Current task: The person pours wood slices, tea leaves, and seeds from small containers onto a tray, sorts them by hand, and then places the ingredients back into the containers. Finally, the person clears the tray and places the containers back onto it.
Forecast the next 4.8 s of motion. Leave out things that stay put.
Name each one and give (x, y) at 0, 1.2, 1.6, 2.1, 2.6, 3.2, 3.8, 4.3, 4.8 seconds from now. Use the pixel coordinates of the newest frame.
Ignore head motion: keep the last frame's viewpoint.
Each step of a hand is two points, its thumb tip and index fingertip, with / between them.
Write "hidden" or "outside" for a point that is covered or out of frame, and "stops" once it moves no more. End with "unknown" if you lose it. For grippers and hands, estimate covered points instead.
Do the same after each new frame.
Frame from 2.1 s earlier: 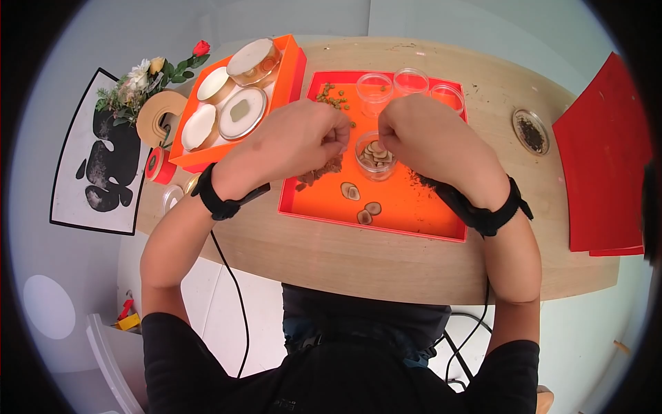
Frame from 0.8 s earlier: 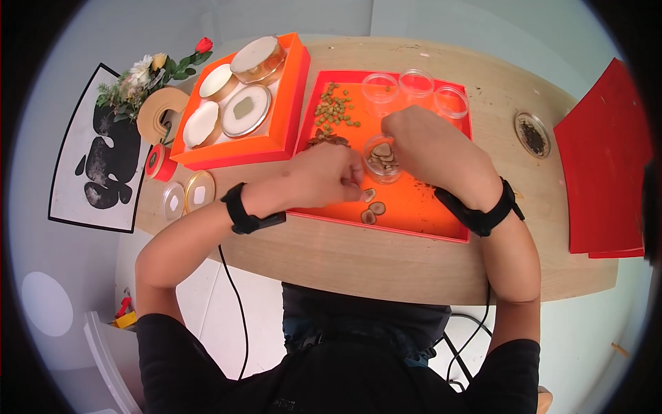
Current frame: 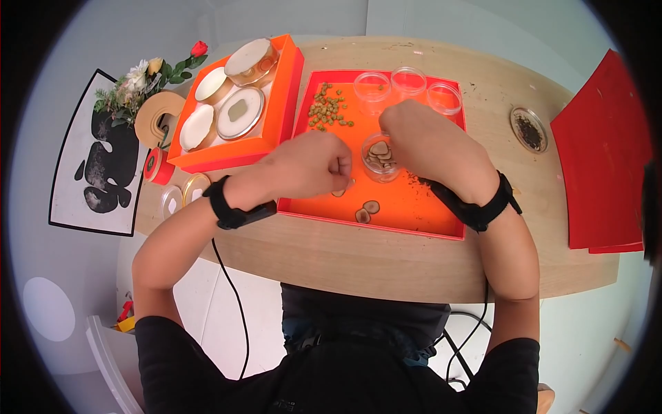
round wood slice: (339, 190) (338, 188) (342, 178) (338, 184) (379, 157) hidden hidden hidden hidden
left hand: (345, 184)/(336, 178) (330, 189)/(328, 179) (326, 184)/(330, 176) (333, 182)/(329, 172) (361, 150)/(355, 141) (359, 214)/(363, 202) (352, 207)/(347, 195) (360, 191)/(359, 185) (366, 208)/(364, 202)

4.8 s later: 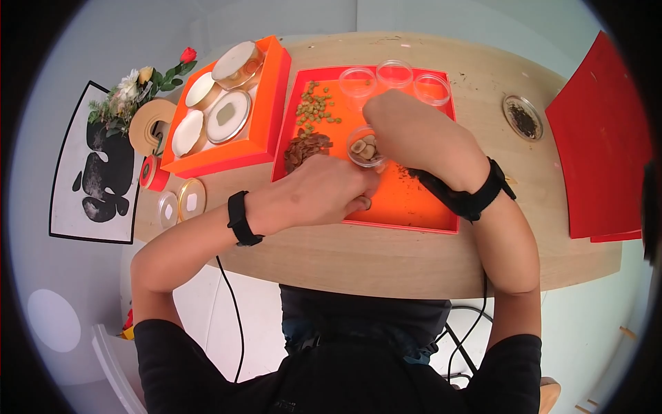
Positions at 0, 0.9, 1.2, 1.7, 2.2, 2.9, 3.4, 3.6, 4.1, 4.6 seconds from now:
clear plastic jar of wood slices: (365, 149) (370, 152) (372, 150) (352, 128) (298, 89) (316, 103) (343, 84) (357, 89) (366, 87) (362, 84)
clear plastic jar: (358, 85) (358, 85) (358, 85) (358, 85) (352, 89) (373, 94) (390, 106) (386, 108) (369, 135) (364, 150)
left hand: (356, 205)/(354, 199) (343, 132)/(339, 121) (338, 107)/(330, 87) (316, 146)/(315, 111) (271, 116)/(254, 89) (296, 121)/(283, 91) (327, 105)/(320, 73) (343, 107)/(338, 76) (348, 103)/(347, 63) (351, 179)/(370, 113)
right hand: (382, 138)/(380, 128) (383, 131)/(382, 127) (379, 130)/(380, 129) (346, 99)/(344, 101) (357, 108)/(335, 70) (434, 151)/(406, 122) (391, 129)/(381, 71) (383, 136)/(371, 73) (390, 155)/(342, 96) (364, 192)/(371, 105)

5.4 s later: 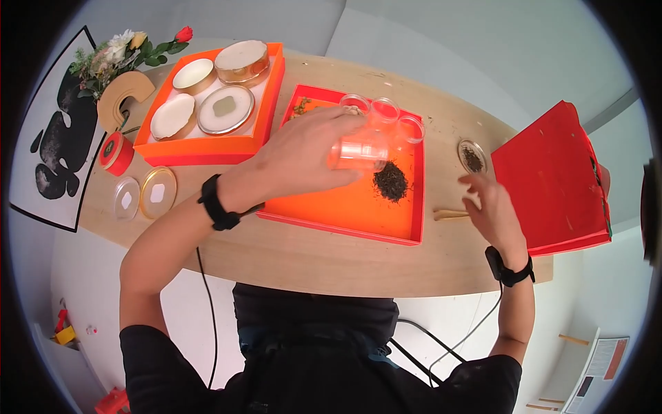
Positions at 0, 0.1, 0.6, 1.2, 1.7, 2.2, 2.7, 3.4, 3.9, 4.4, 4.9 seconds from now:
clear plastic jar: (360, 152) (349, 158) (335, 188) (326, 185) (326, 185) (326, 185) (326, 185) (326, 185) (325, 187) (326, 188) (322, 196)
wooden tongs: (452, 214) (453, 214) (462, 202) hidden hidden hidden hidden (455, 198) stops
left hand: (348, 173)/(365, 124) (339, 177)/(360, 125) (324, 215)/(334, 163) (321, 208)/(322, 166) (312, 137)/(320, 93) (310, 72)/(298, 65) (301, 123)/(296, 118) (319, 154)/(327, 150) (309, 150)/(311, 141) (298, 149)/(302, 140) (299, 148)/(300, 141)
right hand: (465, 200)/(463, 177) (465, 215)/(462, 199) (462, 197)/(468, 189) (413, 188)/(419, 176) (405, 180)/(407, 172) (312, 148)/(314, 140) (328, 145)/(330, 141) (343, 171)/(342, 171) (347, 174)/(345, 170) (345, 194)/(329, 168) (344, 188)/(345, 182)

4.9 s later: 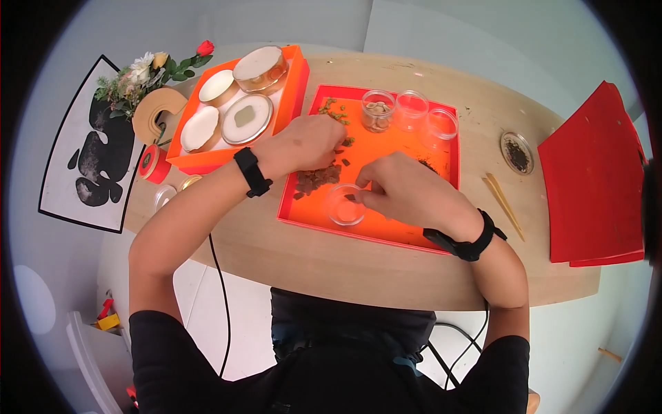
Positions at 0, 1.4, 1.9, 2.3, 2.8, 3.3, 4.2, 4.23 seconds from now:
clear plastic jar: (346, 205) (366, 188) (369, 186) (372, 183) stops
left hand: (325, 153)/(326, 145) (335, 145)/(339, 137) (335, 149)/(332, 141) (344, 156)/(345, 152) (338, 161)/(337, 154) (335, 158)/(333, 153) (357, 160)/(355, 155) (361, 165)/(359, 161)
right hand: (364, 198)/(369, 190) (381, 176)/(390, 174) (388, 175)/(398, 176) (394, 172)/(409, 177) stops

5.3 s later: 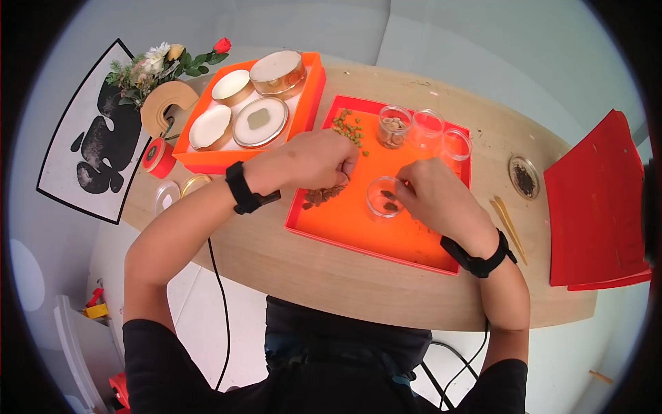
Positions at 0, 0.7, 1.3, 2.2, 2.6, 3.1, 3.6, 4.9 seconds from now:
left hand: (338, 181)/(336, 175) (378, 183)/(377, 182) (359, 172)/(354, 165) (327, 178)/(331, 174) (357, 169)/(359, 163) (339, 177)/(342, 171) (333, 184)/(333, 181) (351, 169)/(348, 165)

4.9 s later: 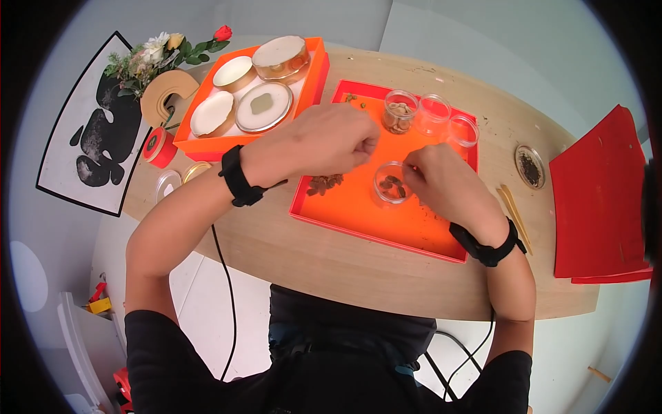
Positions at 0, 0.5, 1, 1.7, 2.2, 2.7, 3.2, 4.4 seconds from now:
left hand: (358, 154)/(354, 149) (327, 119)/(329, 109) (317, 99)/(322, 85) (323, 106)/(323, 93) (324, 140)/(332, 136) (328, 139)/(333, 137) (328, 140)/(329, 136) (377, 168)/(374, 162)
right hand: (410, 174)/(418, 180) (361, 138)/(361, 134) (353, 151)/(355, 138) (363, 141)/(367, 137) (365, 144)/(365, 139) (364, 146)/(369, 143) (389, 145)/(395, 139) (414, 158)/(409, 156)

